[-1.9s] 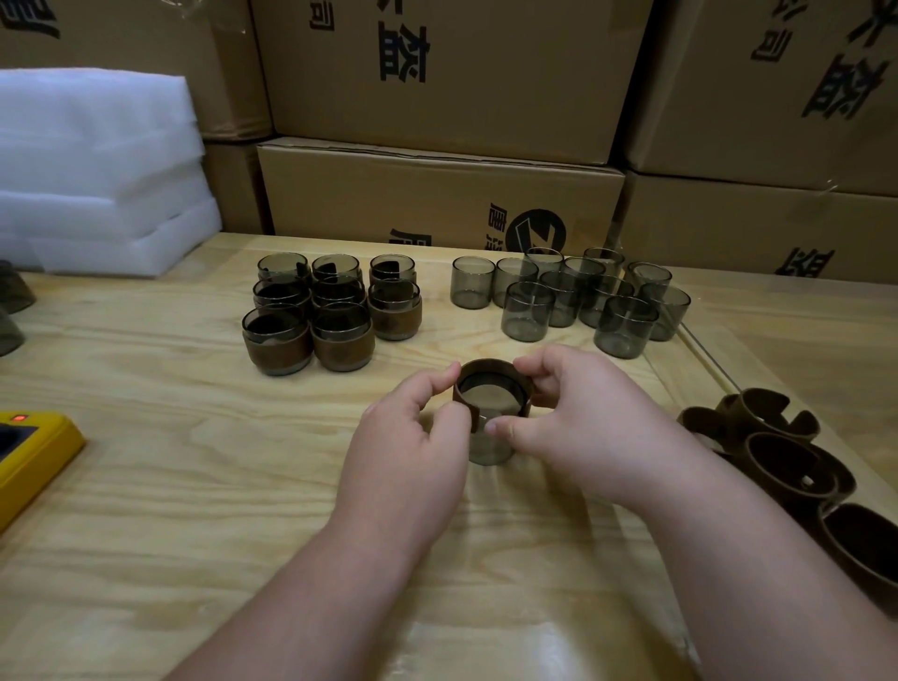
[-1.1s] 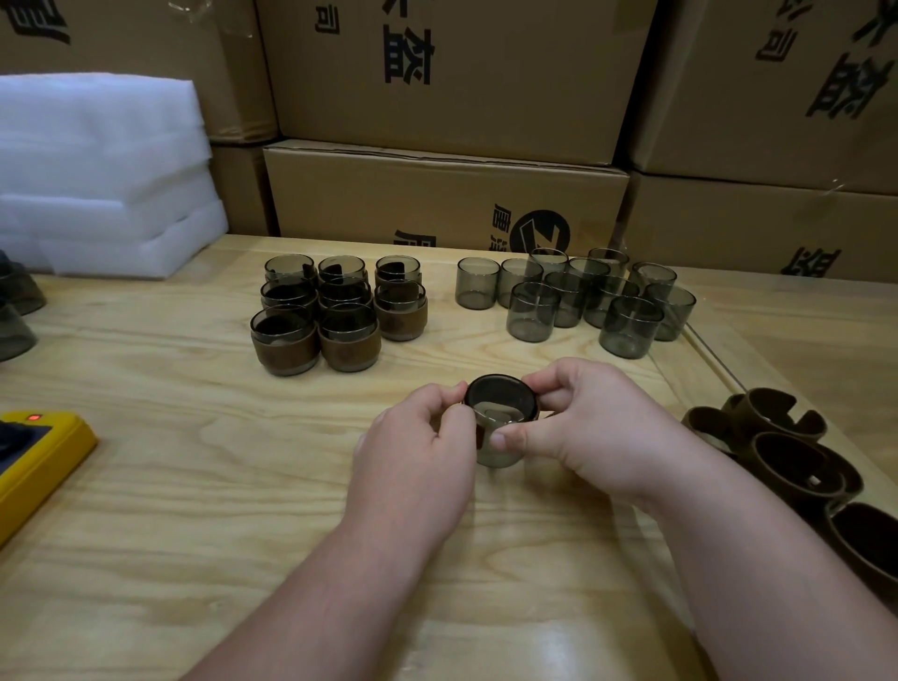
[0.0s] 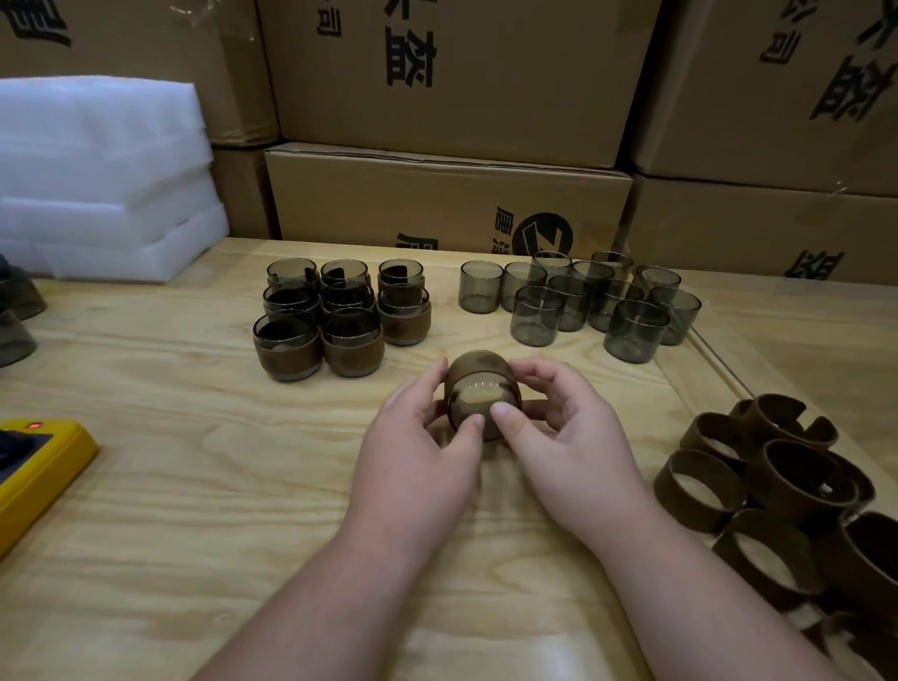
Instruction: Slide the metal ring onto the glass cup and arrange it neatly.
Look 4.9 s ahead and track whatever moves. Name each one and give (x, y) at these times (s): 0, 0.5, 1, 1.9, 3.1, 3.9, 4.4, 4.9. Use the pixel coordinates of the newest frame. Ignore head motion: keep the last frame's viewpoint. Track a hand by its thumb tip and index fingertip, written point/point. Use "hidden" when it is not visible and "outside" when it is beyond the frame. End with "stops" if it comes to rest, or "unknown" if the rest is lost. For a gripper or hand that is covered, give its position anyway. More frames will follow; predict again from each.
smoky glass cup: (483, 393) (487, 404) (481, 389) (416, 348) stops
brown split ring: (483, 385) (487, 394) (481, 390) (414, 359) stops
smoky glass cup: (535, 316) (535, 316) (535, 316) (535, 316) (528, 335) (525, 361) (499, 398) (484, 402)
left hand: (475, 417)/(448, 351) (474, 422)/(455, 371) (465, 423)/(462, 351) (436, 379)/(425, 401) (444, 411)/(435, 415) (476, 431)/(480, 385) (538, 442)/(511, 372) (523, 440)/(500, 366)
right hand: (494, 411)/(506, 371) (491, 425)/(509, 371) (477, 425)/(492, 350) (426, 371)/(421, 314) (505, 348)/(517, 318) (506, 378)/(543, 329) (475, 411)/(516, 358) (478, 426)/(490, 368)

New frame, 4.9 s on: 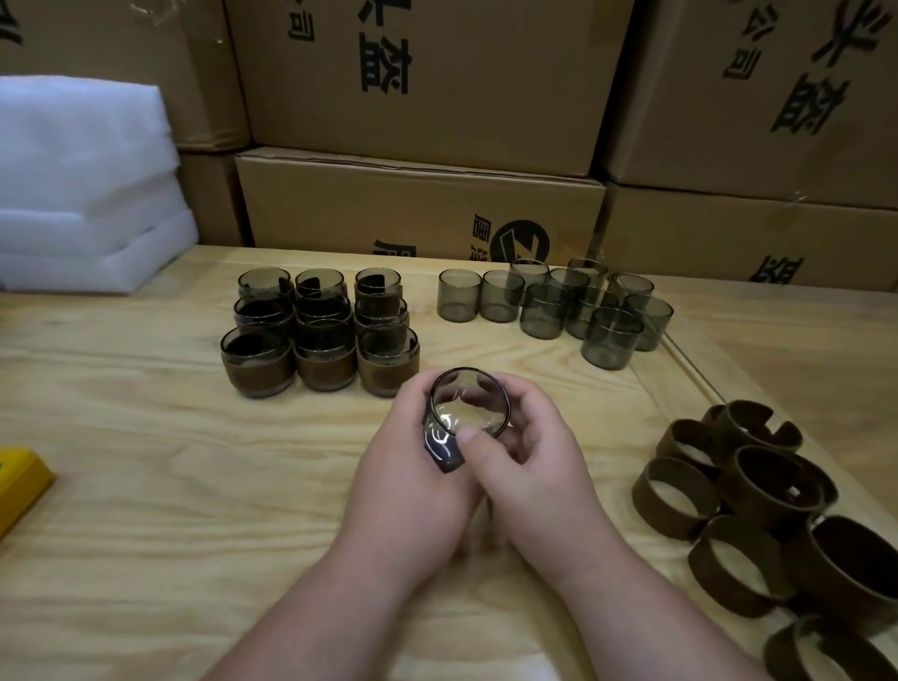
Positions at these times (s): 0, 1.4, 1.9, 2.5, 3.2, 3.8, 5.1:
smoky glass cup: (463, 416) (457, 414) (486, 435) (499, 449) (501, 426) (473, 427) (463, 427)
brown split ring: (675, 497) (675, 497) (675, 497) (675, 497) (675, 497) (675, 497) (535, 383)
left hand: (502, 454)/(478, 379) (494, 450)/(465, 375) (505, 483)/(504, 388) (504, 485)/(529, 404) (507, 448)/(494, 382) (506, 448)/(470, 370) (490, 447)/(523, 406)
right hand: (457, 442)/(469, 382) (474, 428)/(452, 379) (508, 385)/(493, 405) (464, 405)/(501, 415) (578, 370)/(548, 430) (527, 401)/(533, 390) (512, 403)/(520, 361)

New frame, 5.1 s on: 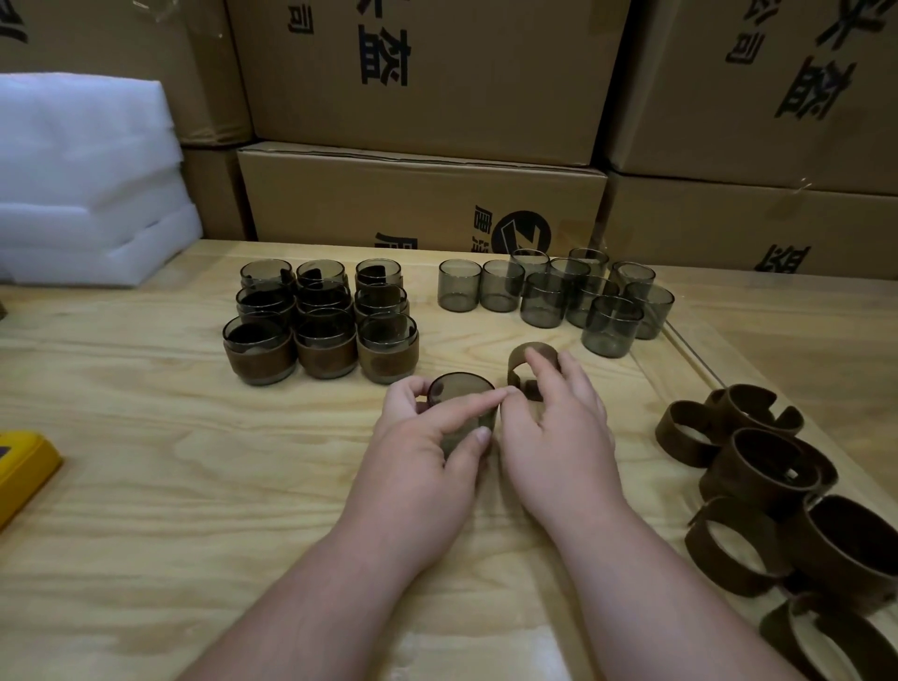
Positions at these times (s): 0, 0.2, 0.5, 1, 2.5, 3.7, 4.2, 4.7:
smoky glass cup: (460, 410) (468, 417) (470, 420) (471, 415) (482, 426) stops
brown split ring: (533, 369) (528, 374) (505, 368) (509, 360) (425, 375) (459, 371) (457, 374) (476, 395)
left hand: (488, 431)/(520, 388) (495, 436)/(491, 374) (499, 438)/(476, 360) (486, 435)/(516, 422) (461, 385)/(424, 347) (469, 391)/(435, 343) (465, 394)/(448, 352) (469, 422)/(465, 376)
right hand: (510, 388)/(519, 348) (519, 396)/(526, 372) (517, 385)/(534, 369) (506, 372)/(478, 383) (446, 413)/(450, 345) (472, 395)/(479, 340) (470, 398)/(475, 354) (497, 419)/(499, 382)

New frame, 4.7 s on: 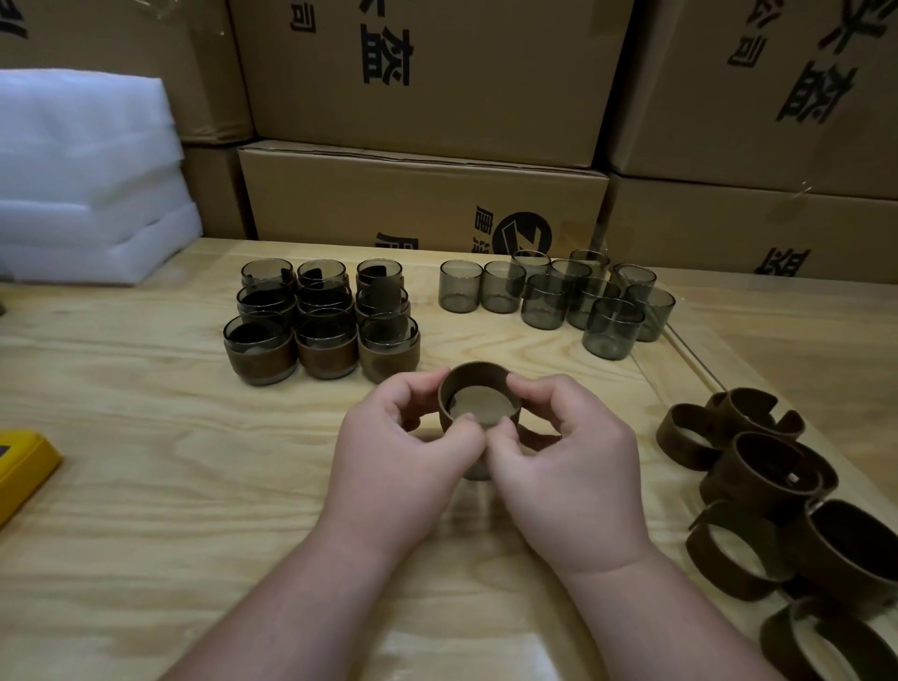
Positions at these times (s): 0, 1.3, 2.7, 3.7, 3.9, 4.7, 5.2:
smoky glass cup: (480, 430) (476, 431) (481, 428) (437, 402) (409, 411) (340, 387) (272, 386)
brown split ring: (478, 397) (476, 400) (482, 409) (439, 418) (410, 424) (343, 403) (276, 402)
left hand: (471, 424)/(467, 378) (427, 395)/(450, 376) (442, 403)/(450, 385) (426, 425)/(451, 370) (411, 411)/(427, 373) (466, 424)/(477, 392) (429, 414)/(420, 368)
right hand: (499, 421)/(502, 384) (517, 391)/(500, 420) (532, 390)/(522, 433) (435, 436)/(461, 362) (448, 430)/(457, 366) (465, 424)/(450, 412) (461, 419)/(450, 415)

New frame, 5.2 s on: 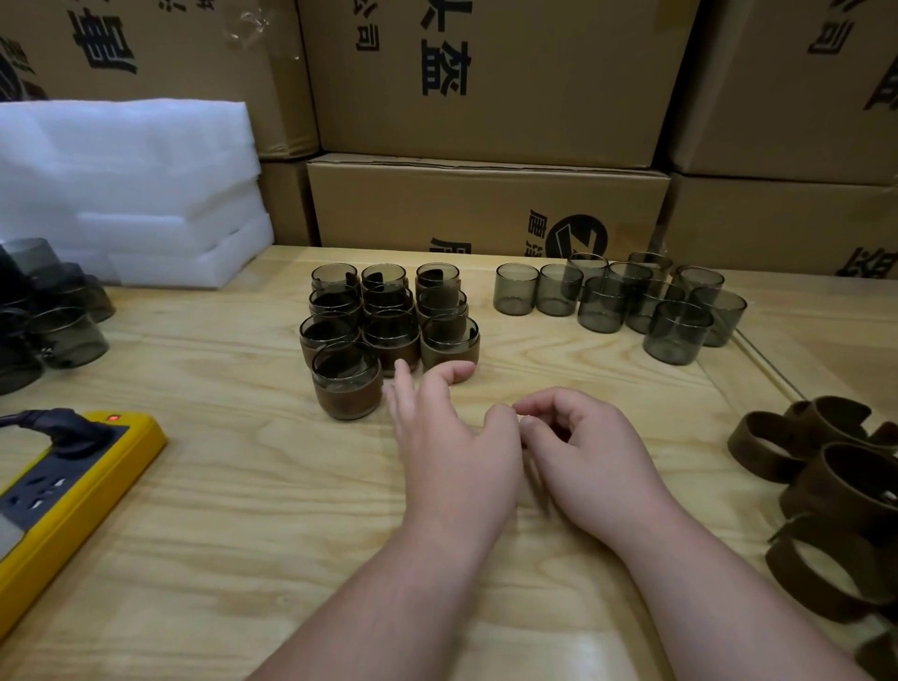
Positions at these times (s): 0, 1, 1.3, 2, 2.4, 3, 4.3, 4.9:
smoky glass cup: (676, 333) (676, 333) (666, 323) (609, 385) (578, 418) (574, 405) (541, 374) (520, 385)
left hand: (493, 412)/(485, 367) (497, 405)/(508, 386) (509, 399)/(507, 396) (512, 389)/(506, 397) (496, 384)/(514, 352) (489, 377)/(517, 368) (567, 407)/(533, 353) (551, 420)/(519, 343)
right hand: (522, 419)/(512, 414) (626, 344)/(678, 296) (645, 336)/(686, 314) (607, 406)/(609, 381) (603, 424)/(598, 414) (541, 413)/(575, 380) (573, 383)/(496, 392) (540, 404)/(530, 372)

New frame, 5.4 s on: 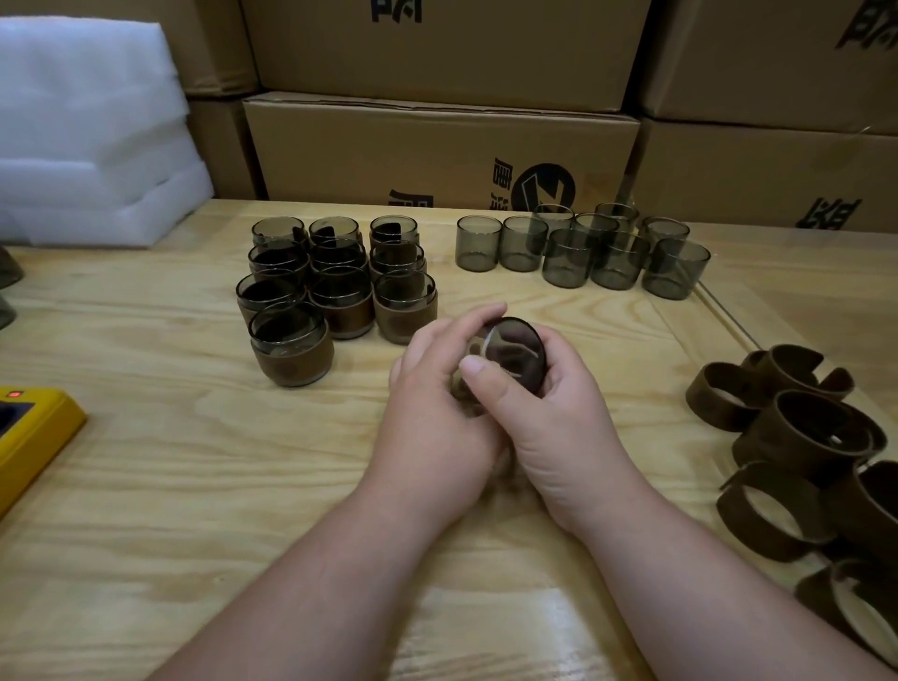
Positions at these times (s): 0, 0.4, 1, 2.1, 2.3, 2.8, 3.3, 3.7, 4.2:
smoky glass cup: (500, 364) (511, 381) (488, 351) (507, 364) (515, 370) (510, 374) (480, 346) (510, 366) (521, 379)
left hand: (512, 395)/(528, 298) (512, 423)/(535, 321) (533, 392)/(488, 298) (544, 414)/(509, 320) (546, 423)/(522, 325) (525, 420)/(519, 328) (515, 380)/(488, 322) (543, 412)/(516, 325) (524, 422)/(536, 343)
right hand: (464, 375)/(483, 331) (546, 308)/(504, 341) (532, 339)/(488, 323) (543, 323)/(512, 337) (545, 317)/(517, 342) (490, 353)/(509, 341) (498, 357)/(475, 325) (499, 354)/(506, 322) (494, 339)/(507, 342)

